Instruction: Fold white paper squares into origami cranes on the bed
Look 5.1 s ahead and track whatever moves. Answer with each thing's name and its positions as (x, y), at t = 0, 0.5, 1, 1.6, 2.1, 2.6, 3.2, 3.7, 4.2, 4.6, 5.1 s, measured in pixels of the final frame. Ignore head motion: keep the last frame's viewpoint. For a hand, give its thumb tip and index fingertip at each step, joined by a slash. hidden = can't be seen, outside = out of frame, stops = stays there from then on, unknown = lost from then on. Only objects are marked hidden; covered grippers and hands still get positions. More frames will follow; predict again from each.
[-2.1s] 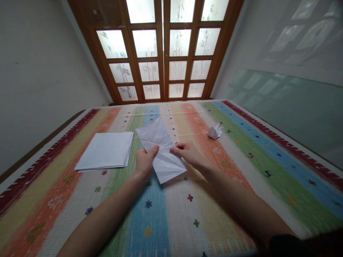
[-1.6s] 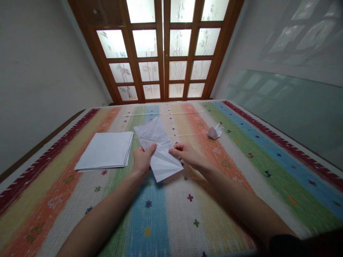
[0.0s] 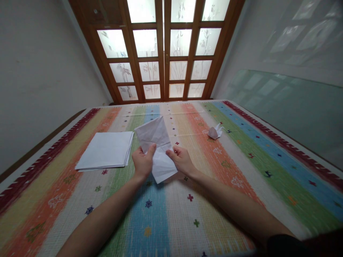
creased white origami paper: (158, 148) (169, 137) (172, 136) (165, 145) (164, 148) (165, 153) (169, 157) (170, 158) (171, 163) (171, 163) (171, 159)
left hand: (156, 144)/(154, 145) (166, 150)/(165, 159) (168, 153)/(163, 166) (159, 148)/(157, 158) (156, 147)/(154, 155) (146, 144)/(147, 149) (169, 162)/(158, 148) (168, 161)/(158, 145) (169, 163)/(164, 148) (169, 162)/(164, 147) (162, 156)/(164, 147)
right hand: (167, 151)/(174, 158) (178, 141)/(182, 150) (181, 140)/(184, 148) (175, 146)/(177, 152) (173, 149)/(176, 153) (173, 152)/(177, 156) (175, 155)/(178, 158) (175, 155)/(178, 159) (174, 158)/(180, 162) (175, 159)/(177, 154) (164, 174)/(156, 174)

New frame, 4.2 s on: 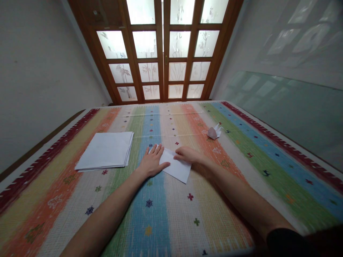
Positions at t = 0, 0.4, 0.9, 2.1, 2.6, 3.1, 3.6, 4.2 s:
creased white origami paper: (171, 163) (171, 162) (171, 158) (171, 162) (168, 160) (167, 161) (164, 153) (164, 153)
left hand: (169, 163)/(164, 148) (169, 162)/(164, 147) (162, 156)/(164, 147) (161, 153)/(163, 145) (174, 177)/(170, 176) (171, 175)/(171, 175) (167, 164)/(169, 161) (171, 166)/(168, 164)
right hand: (174, 158)/(180, 161) (175, 159)/(177, 154) (164, 174)/(156, 174) (187, 191)/(187, 192) (183, 178)/(182, 180) (193, 170)/(180, 165) (184, 159)/(185, 164) (188, 158)/(188, 156)

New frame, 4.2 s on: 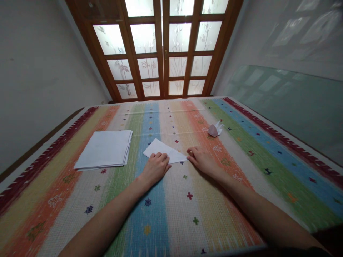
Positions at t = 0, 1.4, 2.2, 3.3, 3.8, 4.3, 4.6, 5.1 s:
creased white origami paper: (163, 151) (178, 158) (178, 160) (175, 156) (175, 155) (171, 143) (168, 149) (167, 149)
left hand: (170, 165)/(168, 162) (169, 154)/(168, 156) (170, 159)/(167, 147) (172, 165)/(175, 153) (175, 166)/(177, 161) (166, 149)/(166, 146) (165, 145)/(159, 141) (165, 144)/(161, 136)
right hand: (188, 156)/(187, 154) (188, 158)/(186, 152) (197, 164)/(188, 155) (188, 155)/(187, 150) (197, 151)/(194, 147) (197, 153)/(193, 143) (189, 148)/(186, 145) (170, 147)/(171, 143)

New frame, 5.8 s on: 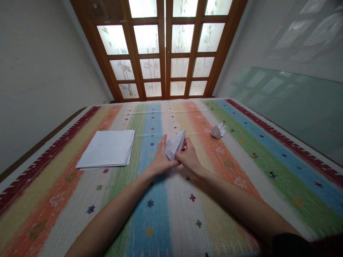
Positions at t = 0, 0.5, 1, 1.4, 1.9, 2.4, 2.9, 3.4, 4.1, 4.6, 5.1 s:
creased white origami paper: (174, 146) (176, 148) (172, 157) (173, 148) (169, 153) (173, 154) (173, 157) (171, 157) stops
left hand: (181, 162)/(166, 135) (178, 160)/(169, 137) (162, 154)/(170, 141) (173, 158)/(174, 159) (170, 161)/(170, 163) (169, 157)/(170, 158) (172, 157)/(174, 148) (175, 163)/(173, 147) unknown
right hand: (175, 151)/(177, 141) (176, 147)/(182, 136) (179, 152)/(172, 149) (178, 150)/(173, 149) (174, 152)/(168, 151) (181, 149)/(176, 149) (182, 152)/(175, 154) (175, 160)/(173, 150) (172, 176)/(173, 153) (171, 189)/(171, 161) (177, 167)/(176, 163)

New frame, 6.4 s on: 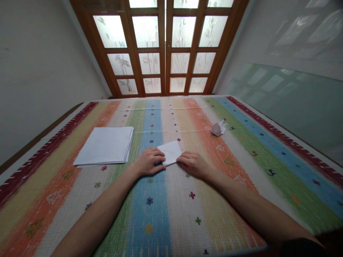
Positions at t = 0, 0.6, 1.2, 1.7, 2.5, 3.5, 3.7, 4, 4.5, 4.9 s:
left hand: (166, 168)/(165, 163) (165, 158)/(164, 160) (166, 158)/(162, 160) (165, 156)/(162, 158) (164, 152)/(160, 154) (167, 158)/(168, 158) (166, 158)/(166, 158) (166, 158)/(166, 159) (168, 160)/(170, 155) (167, 165)/(170, 155)
right hand: (180, 161)/(177, 164) (175, 163)/(177, 161) (176, 158)/(179, 159) (177, 159)/(181, 162) (179, 155)/(183, 158) (185, 157)/(181, 157) (188, 153)/(179, 146) (184, 150)/(177, 144) (185, 157)/(178, 160) (179, 157)/(176, 159)

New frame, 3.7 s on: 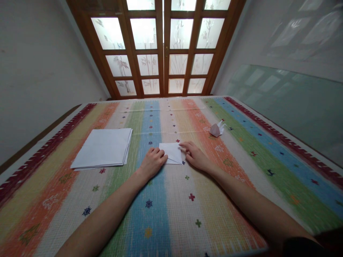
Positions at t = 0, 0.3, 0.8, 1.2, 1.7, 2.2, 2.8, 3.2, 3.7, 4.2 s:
left hand: (166, 159)/(165, 160) (165, 160)/(166, 160) (167, 162)/(169, 157) (166, 167)/(169, 156) (165, 161)/(170, 157) (167, 166)/(171, 155) (167, 167)/(172, 158) (164, 162)/(167, 163) (163, 165)/(167, 159) (165, 164)/(167, 156)
right hand: (187, 154)/(178, 147) (183, 152)/(176, 145) (184, 159)/(177, 161) (179, 158)/(175, 161) (175, 154)/(174, 156) (174, 153)/(174, 151) (176, 155)/(169, 150) (171, 160)/(168, 152) (163, 169)/(169, 150) (168, 162)/(171, 148)

